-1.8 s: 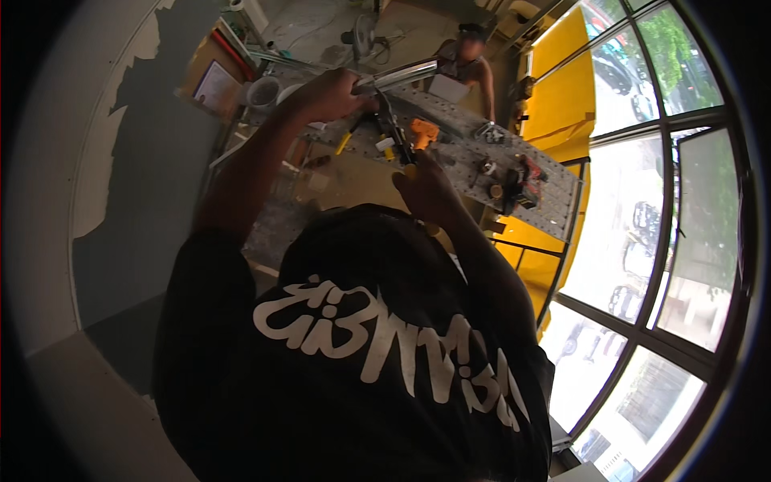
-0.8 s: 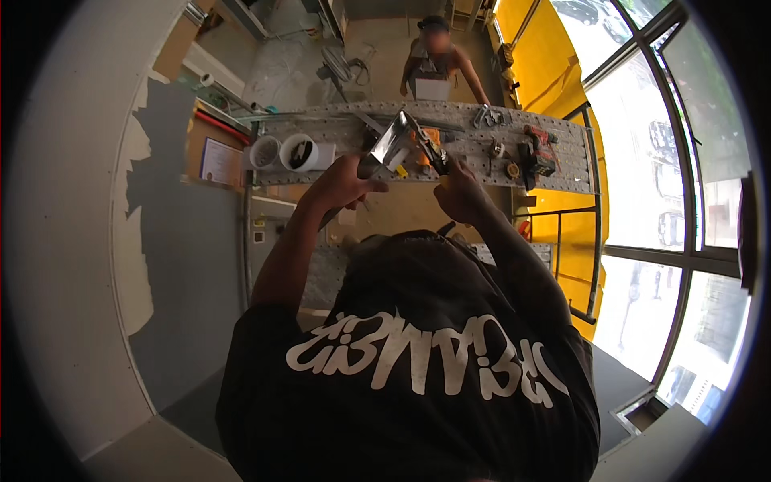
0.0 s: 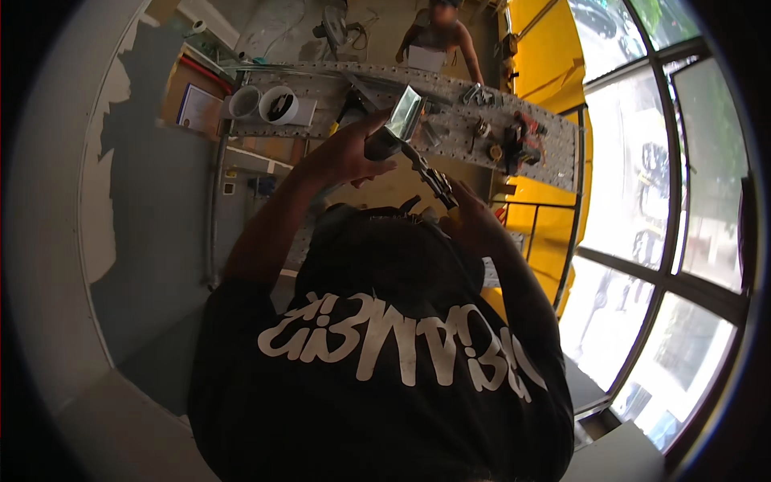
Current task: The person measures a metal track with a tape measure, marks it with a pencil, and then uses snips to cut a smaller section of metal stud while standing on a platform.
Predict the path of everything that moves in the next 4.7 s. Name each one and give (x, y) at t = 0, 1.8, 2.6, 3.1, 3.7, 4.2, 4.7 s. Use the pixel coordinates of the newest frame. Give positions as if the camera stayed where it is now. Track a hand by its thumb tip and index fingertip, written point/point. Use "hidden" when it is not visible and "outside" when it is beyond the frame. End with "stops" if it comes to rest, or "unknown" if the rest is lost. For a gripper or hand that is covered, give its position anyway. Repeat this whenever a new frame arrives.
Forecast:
yellow-handled tin snips: (434, 181) (405, 197) (490, 257) (468, 305) (440, 318) (483, 283) (460, 175)
short metal stud piece: (405, 113) (382, 133) (477, 121) (543, 108) (553, 109) (471, 166) (396, 124)
long metal stud piece: (378, 146) (333, 200) (406, 121) (495, 106) (503, 102) (517, 107) (517, 107)
left hand: (394, 169)/(396, 117) (371, 121)/(393, 159) (471, 140)/(471, 132) (546, 116)/(538, 111) (554, 117)/(547, 107) (476, 173)/(468, 170) (396, 145)/(400, 138)
right hand: (445, 218)/(445, 175) (421, 227)/(420, 197) (475, 268)/(483, 263) (456, 312)/(459, 313) (430, 319)/(430, 323) (471, 291)/(474, 287) (451, 199)/(463, 184)

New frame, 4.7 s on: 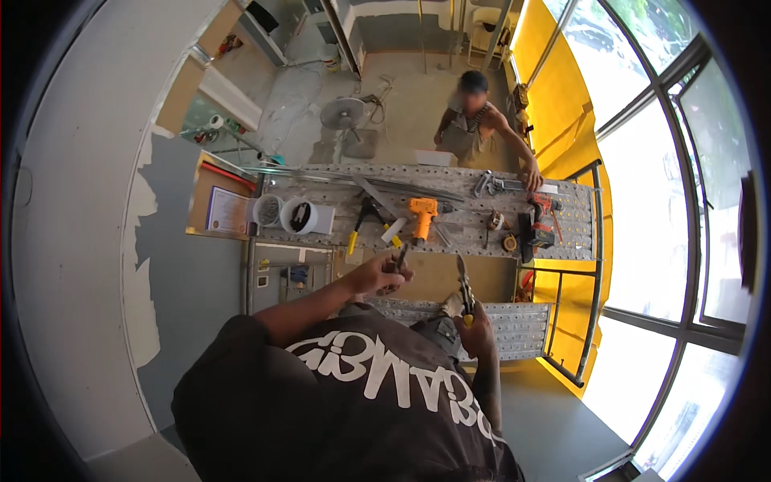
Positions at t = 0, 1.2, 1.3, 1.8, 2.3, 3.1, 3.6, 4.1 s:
yellow-handled tin snips: (465, 295) (425, 301) (426, 305) (411, 313) (409, 309) (413, 311) (409, 310) (407, 303)
short metal stud piece: (400, 259) (370, 266) (372, 261) (363, 270) (347, 274) (345, 285) (335, 275) (337, 261)
left hand: (400, 282)/(405, 271) (372, 267)/(371, 255) (375, 268)/(375, 257) (365, 270)/(365, 257) (330, 273)/(346, 259) (326, 290)/(341, 271) (319, 275)/(336, 256) (338, 261)/(339, 249)
right hand: (456, 320)/(469, 303) (426, 331)/(435, 299) (425, 333)/(436, 302) (412, 340)/(425, 305) (412, 336)/(421, 300) (413, 339)/(423, 307) (421, 342)/(428, 308) (421, 335)/(427, 302)

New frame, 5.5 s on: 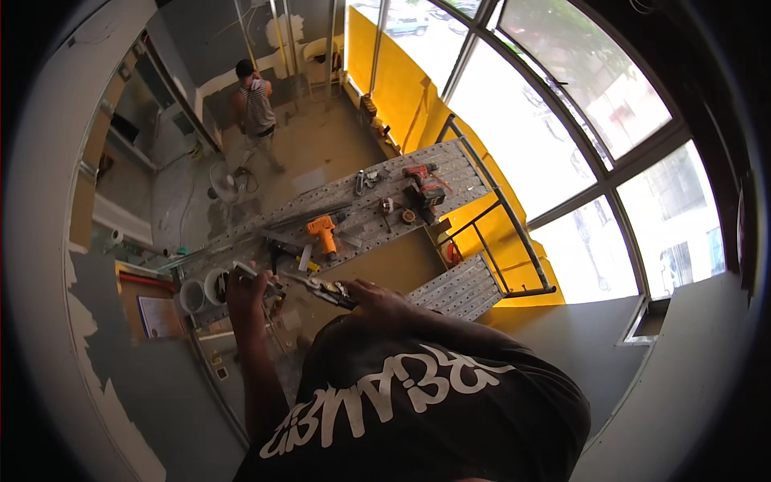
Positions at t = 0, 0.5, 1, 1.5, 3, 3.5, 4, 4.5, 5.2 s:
yellow-handled tin snips: (328, 290) (327, 289) (341, 289) (341, 283) (312, 314) (264, 430) outside outside outside
short metal stud piece: (257, 276) (252, 275) (241, 271) (229, 274) hidden hidden hidden hidden hidden
left hand: (258, 276)/(251, 265) (255, 275)/(246, 263) (247, 270)/(236, 259) (232, 271)/(220, 267) unknown
right hand: (350, 320)/(343, 280) (353, 319)/(342, 280) (357, 317)/(349, 279) (358, 310)/(346, 279) (339, 321)/(307, 311) (293, 421)/(264, 424) outside outside outside

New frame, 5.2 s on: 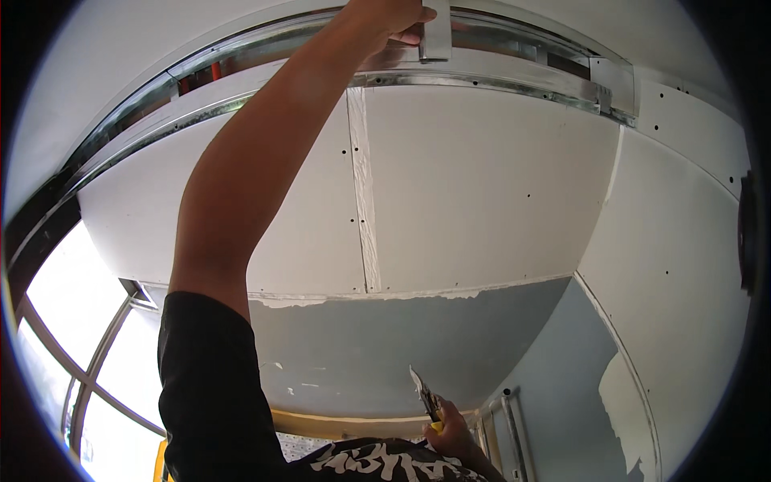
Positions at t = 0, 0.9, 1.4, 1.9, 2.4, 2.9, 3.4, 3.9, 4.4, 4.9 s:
yellow-handled tin snips: (429, 402) (447, 318) (452, 313) (463, 316) (467, 309) (471, 348) (437, 354) (447, 355) (458, 364) (457, 358)
short metal stud piece: (435, 31) (421, 188) (430, 231) (447, 244) (450, 240) (412, 221) (409, 287) (400, 298) (406, 314) (411, 307)
left hand: (415, 25)/(405, 24) (402, 176)/(418, 180) (415, 222)/(424, 230) (432, 236)/(439, 244) (432, 235)/(448, 242) (394, 209)/(408, 206) (426, 267)/(441, 281) (420, 275)/(430, 291) (430, 295)/(439, 308) (430, 286)/(439, 302)
right hand: (426, 427)/(436, 396) (406, 350)/(448, 315) (423, 345)/(451, 316) (440, 345)/(462, 322) (448, 336)/(460, 323) (450, 379)/(474, 345) (437, 389)/(448, 349) (439, 383)/(445, 343) (452, 374)/(456, 338) (456, 369)/(452, 334)

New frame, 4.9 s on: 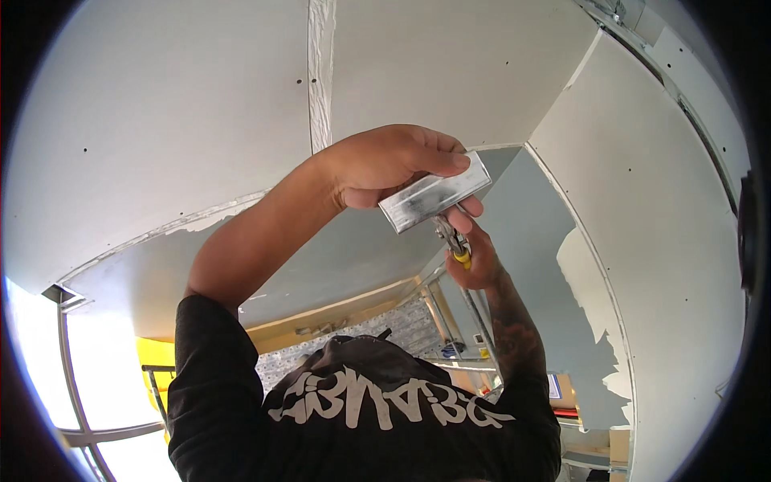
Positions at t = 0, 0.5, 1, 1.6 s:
yellow-handled tin snips: (455, 241) (444, 240) (442, 237) (424, 243)
short metal stud piece: (435, 192) (424, 189) (422, 197) (401, 197)
left hand: (466, 163)/(471, 182) (447, 155)/(457, 174) (449, 159)/(459, 178) (416, 162)/(424, 181)
right hand: (453, 253)/(447, 214) (446, 252)/(438, 214) (436, 250)/(429, 223) (421, 261)/(418, 239)

